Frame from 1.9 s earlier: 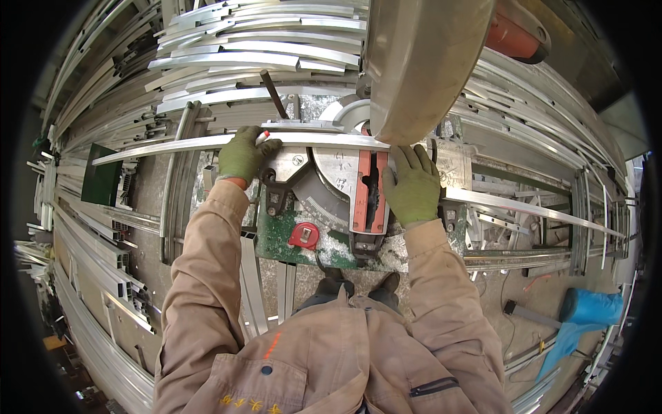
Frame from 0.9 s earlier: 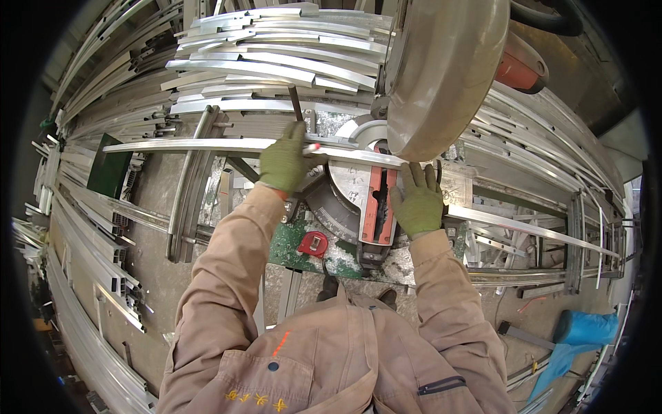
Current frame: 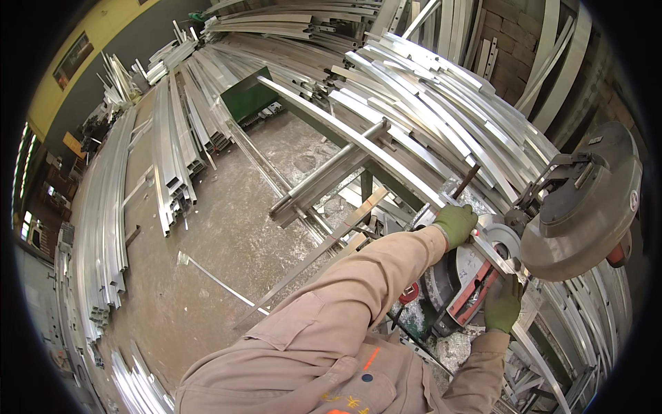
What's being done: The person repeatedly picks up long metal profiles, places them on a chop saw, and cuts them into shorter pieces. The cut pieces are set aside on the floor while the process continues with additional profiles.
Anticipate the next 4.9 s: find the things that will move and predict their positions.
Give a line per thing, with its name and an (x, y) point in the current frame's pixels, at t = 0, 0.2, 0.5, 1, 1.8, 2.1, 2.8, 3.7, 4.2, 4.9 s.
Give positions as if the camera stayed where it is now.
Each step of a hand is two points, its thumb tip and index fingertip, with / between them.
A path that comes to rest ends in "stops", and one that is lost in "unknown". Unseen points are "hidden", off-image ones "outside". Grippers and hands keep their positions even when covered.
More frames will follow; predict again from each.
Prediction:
long silver metal profile: (381, 155) (388, 163) (393, 165) (403, 173) (394, 166) (394, 163) (390, 160) (409, 178) (405, 174) (408, 193)
chop saw head with guard and handle: (584, 207) (584, 207) (584, 207) (592, 230) (546, 288) (543, 288) (521, 303) (584, 227) (576, 217) (576, 217)
red-capped marker: (474, 233) (474, 233) (472, 234) (476, 232) (479, 232) (480, 232) (479, 233) (467, 230) (455, 241) (444, 250)
left hand: (468, 239)/(468, 222) (467, 236)/(465, 225) (468, 242)/(466, 226) (470, 240)/(469, 223) (469, 237)/(471, 224) (470, 237)/(471, 224) (472, 240)/(472, 225) (465, 235)/(474, 215) (444, 235)/(462, 222) (438, 254)/(447, 242)
right hand: (495, 287)/(509, 276) (512, 292)/(522, 284) unknown

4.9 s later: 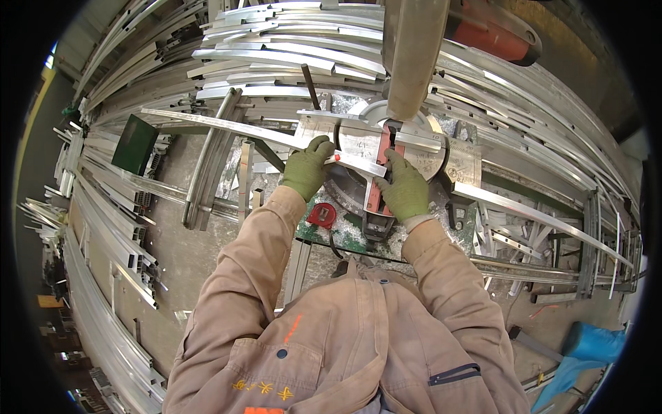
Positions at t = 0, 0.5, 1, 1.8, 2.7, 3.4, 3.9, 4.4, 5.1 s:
long silver metal profile: (261, 132) (260, 132) (256, 131) (288, 152) (245, 295) (298, 344) (288, 335) (298, 310) (313, 271)
red-capped marker: (333, 158) (333, 156) (333, 160) (366, 191) (317, 312) (314, 318) (300, 323) (314, 296) (295, 296)
left hand: (330, 165)/(331, 149) (330, 165)/(330, 148) (334, 169)/(330, 145) (364, 194)/(370, 179) (307, 309)/(304, 288) (315, 322)/(309, 315) (301, 322)/(295, 319) (310, 302)/(308, 298) (305, 294)/(293, 290)
right hand: (379, 181)/(387, 156) (376, 177)/(382, 164) (430, 144)/(442, 147) (421, 228)/(428, 196) (490, 277)/(475, 257) (316, 276)/(322, 271) (310, 281)/(318, 277) (317, 255)/(326, 259) (500, 220)/(488, 227)

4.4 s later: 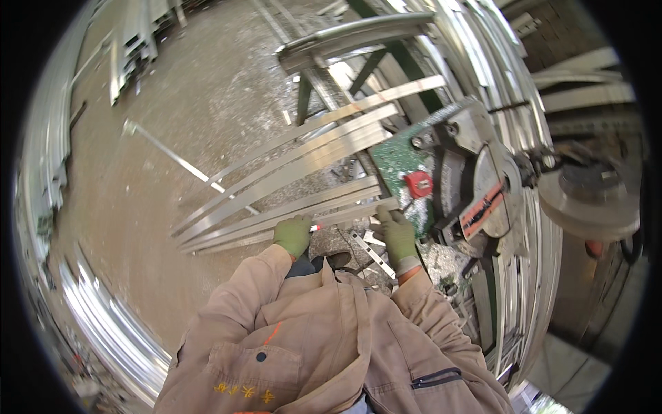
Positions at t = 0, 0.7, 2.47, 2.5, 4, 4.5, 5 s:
long silver metal profile: (290, 229) (337, 207) hidden hidden hidden hidden hidden
long silver metal profile: (511, 331) (511, 331) (470, 195) (472, 188) (478, 160) (495, 196) (492, 168)
red-capped marker: (314, 228) (304, 215) (484, 198) (480, 179) (453, 85) (481, 138) (482, 142)
left hand: (306, 230)/(306, 224) (316, 222)/(305, 208) (477, 209)/(483, 199) (475, 188)/(479, 177) (453, 92)/(459, 83) (478, 152)/(485, 135) (478, 155)/(481, 138)
right hand: (380, 207)/(375, 213) (491, 297)/(476, 292) (508, 329)/(506, 315) (510, 332)/(508, 318) (487, 259)/(497, 249) (506, 245)/(491, 256) (619, 277)/(627, 282)

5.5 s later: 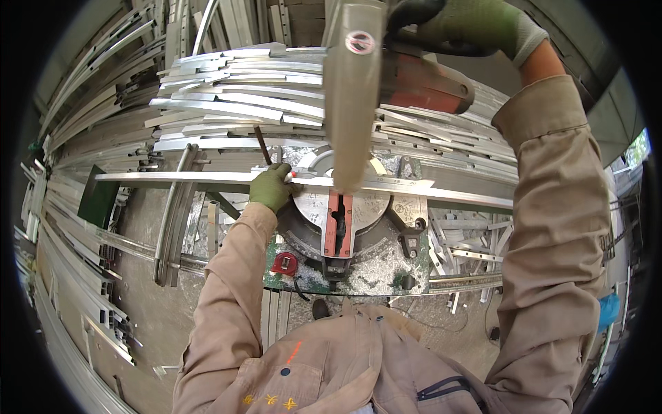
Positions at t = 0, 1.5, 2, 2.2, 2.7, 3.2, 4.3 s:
long silver metal profile: (316, 181) hidden hidden hidden hidden (215, 176) (256, 231)
chop saw head with guard and handle: (367, 88) (333, 168) (330, 186) (329, 188) (321, 127) (367, 75) (367, 75)
red-capped marker: (291, 175) hidden hidden hidden hidden (288, 178) (279, 251)
right hand: (411, 37)/(400, 30) (377, 206)/(380, 194) (372, 240)/(378, 225) (371, 244)/(376, 229) (406, 118)/(411, 80) (406, 170)/(410, 166) (420, 293)/(417, 297)

